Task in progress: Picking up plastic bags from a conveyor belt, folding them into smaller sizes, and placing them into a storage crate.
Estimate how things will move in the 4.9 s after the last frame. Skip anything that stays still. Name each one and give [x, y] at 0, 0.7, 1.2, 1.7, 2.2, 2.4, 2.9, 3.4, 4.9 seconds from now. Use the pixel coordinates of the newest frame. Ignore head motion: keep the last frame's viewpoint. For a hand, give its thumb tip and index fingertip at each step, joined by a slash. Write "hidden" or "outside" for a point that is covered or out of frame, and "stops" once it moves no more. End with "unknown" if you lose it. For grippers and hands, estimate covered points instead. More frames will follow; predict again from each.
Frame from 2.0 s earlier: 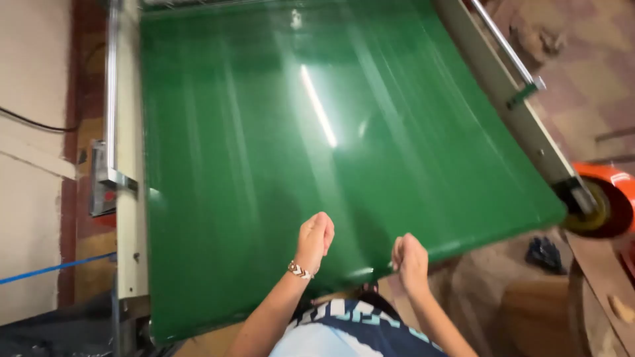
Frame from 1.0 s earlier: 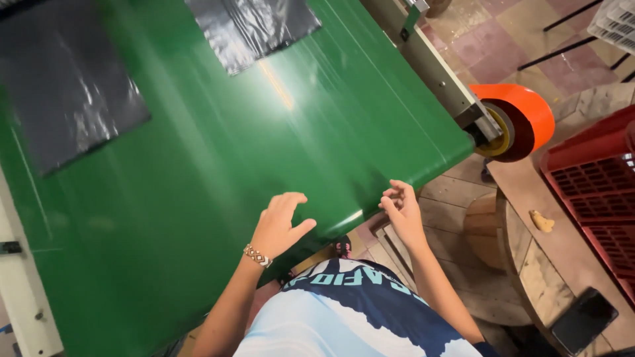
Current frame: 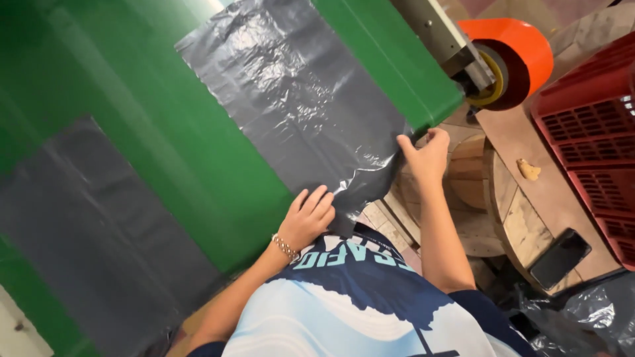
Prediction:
dark grey plastic bag: [298, 109] [271, 69] [251, 59] [255, 48] [285, 78] [285, 69] [274, 94] [303, 79] [307, 93]
dark grey plastic bag: [104, 243] [104, 243] [104, 243] [104, 243] [104, 243] [104, 243] [104, 243] [104, 243] [119, 233]
left hand: [331, 212]/[331, 209] [231, 115]/[229, 106] [207, 86]/[191, 86] [204, 78]/[250, 74] [228, 133]/[207, 130] [283, 101]/[260, 72] [287, 156]/[264, 130] [266, 72]/[284, 97] [53, 307]/[111, 308]
right hand: [399, 138]/[431, 132] outside/[342, 18] [278, 22]/outside [280, 9]/outside [357, 65]/[343, 66] [283, 72]/[273, 66] [306, 66]/[299, 32] [335, 117]/[327, 119] [170, 282]/[169, 277]

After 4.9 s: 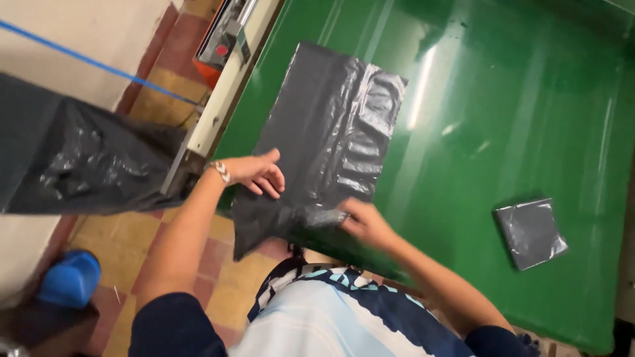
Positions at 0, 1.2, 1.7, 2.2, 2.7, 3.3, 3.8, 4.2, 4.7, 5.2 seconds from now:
dark grey plastic bag: [322, 149] [336, 116] [326, 137] [325, 137] [333, 176] [341, 163] [458, 209] [540, 224] [532, 224] [523, 223]
left hand: [277, 148]/[283, 186] [310, 72]/[325, 93] [262, 78]/[271, 92] [283, 148]/[277, 141] [334, 165]/[331, 178] [345, 151]/[326, 139] [475, 204]/[469, 194] [558, 204]/[541, 193] [546, 212]/[549, 192] [524, 221]/[532, 195]
right hand: [338, 221]/[339, 216] [390, 88]/[397, 81] [367, 169]/[364, 162] [368, 170]/[365, 164] [323, 207]/[315, 196] [345, 181]/[342, 178] [474, 227]/[477, 222] [571, 245]/[601, 244] [538, 241]/[579, 236] [509, 239]/[541, 230]

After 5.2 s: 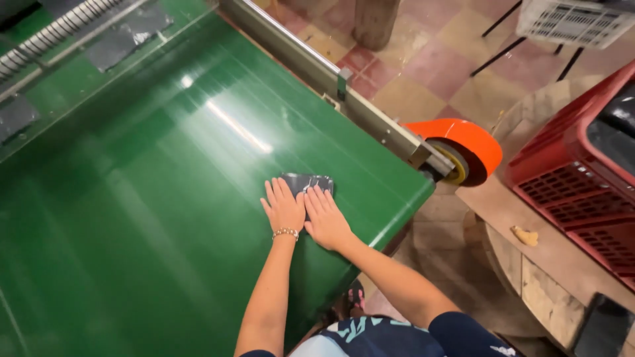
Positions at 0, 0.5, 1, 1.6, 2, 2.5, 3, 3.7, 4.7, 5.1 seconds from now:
dark grey plastic bag: [306, 193] [304, 189] [376, 279] [472, 303] [509, 312] [551, 276] [545, 270] stops
black smartphone: [602, 327] [602, 327] [602, 327] [602, 327] [602, 327] [602, 327] [593, 316] [624, 325] [607, 336] [607, 336]
left hand: [302, 195]/[280, 180] [295, 170]/[283, 164] [371, 269]/[376, 266] [455, 302]/[453, 297] [473, 312]/[474, 306] [492, 315]/[491, 312] [492, 314]/[492, 313] [486, 318]/[487, 313] [410, 312]/[432, 264] [268, 356]/[267, 294]
right hand: [304, 223]/[305, 195] [309, 209]/[314, 180] [375, 272]/[379, 243] [494, 298]/[497, 292] [534, 316]/[534, 304] [568, 287]/[579, 285] [563, 314]/[615, 321] [576, 315]/outside [422, 269]/[411, 234] [276, 335]/[276, 279]

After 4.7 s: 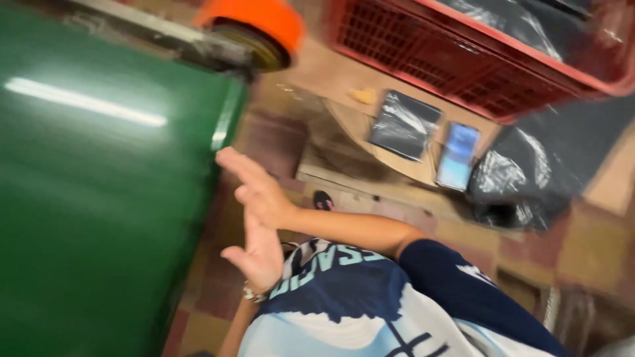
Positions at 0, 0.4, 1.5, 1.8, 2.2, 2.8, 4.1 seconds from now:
dark grey plastic bag: hidden hidden outside outside [55, 174] [47, 173] [87, 172]
left hand: [216, 252]/[246, 184] outside/[71, 308] [159, 306]/[124, 291] [187, 280]/[144, 267] [194, 254]/[163, 240] [189, 236]/[160, 233] outside
right hand: [237, 194]/[220, 160] [113, 336]/[94, 280] [142, 183]/[144, 159] [164, 155]/[168, 130] [198, 150]/[207, 119] [172, 144]/[183, 135] [66, 114]/[38, 85]

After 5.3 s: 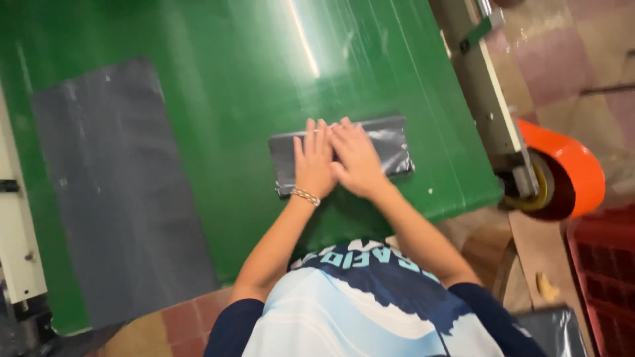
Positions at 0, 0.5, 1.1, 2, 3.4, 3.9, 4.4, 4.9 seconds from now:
dark grey plastic bag: [342, 156] [340, 158] [357, 165] stops
dark grey plastic bag: [124, 193] [124, 193] [124, 193] [124, 193] [148, 135] [129, 134] [138, 158] [139, 161]
left hand: [339, 159]/[331, 130] [313, 196]/[306, 182] [321, 140]/[333, 161] [240, 289]/[202, 261] [62, 96]/[57, 96] [2, 117]/[70, 120] [61, 177]/[37, 165] [92, 206]/[91, 211]
right hand: [330, 161]/[327, 133] [351, 164]/[351, 137] [381, 187]/[376, 185] [262, 273]/[236, 270] [137, 86]/[136, 56] [130, 89]/[121, 77] [171, 165]/[157, 166] [136, 203]/[107, 188]

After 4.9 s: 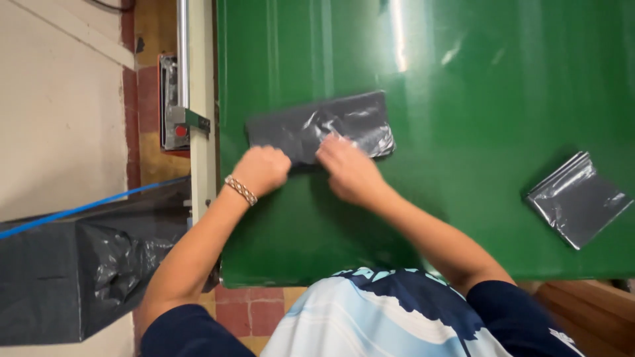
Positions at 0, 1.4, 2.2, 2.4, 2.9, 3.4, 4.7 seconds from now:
dark grey plastic bag: [320, 129] [374, 163] [544, 186] [560, 199] outside outside hidden
left hand: [281, 165]/[279, 169] [378, 174]/[362, 168] [556, 174]/[537, 163] [577, 185]/[573, 178] outside outside outside
right hand: [335, 174]/[320, 153] [393, 183]/[399, 172] [587, 216]/[622, 196] [588, 215]/outside outside outside outside

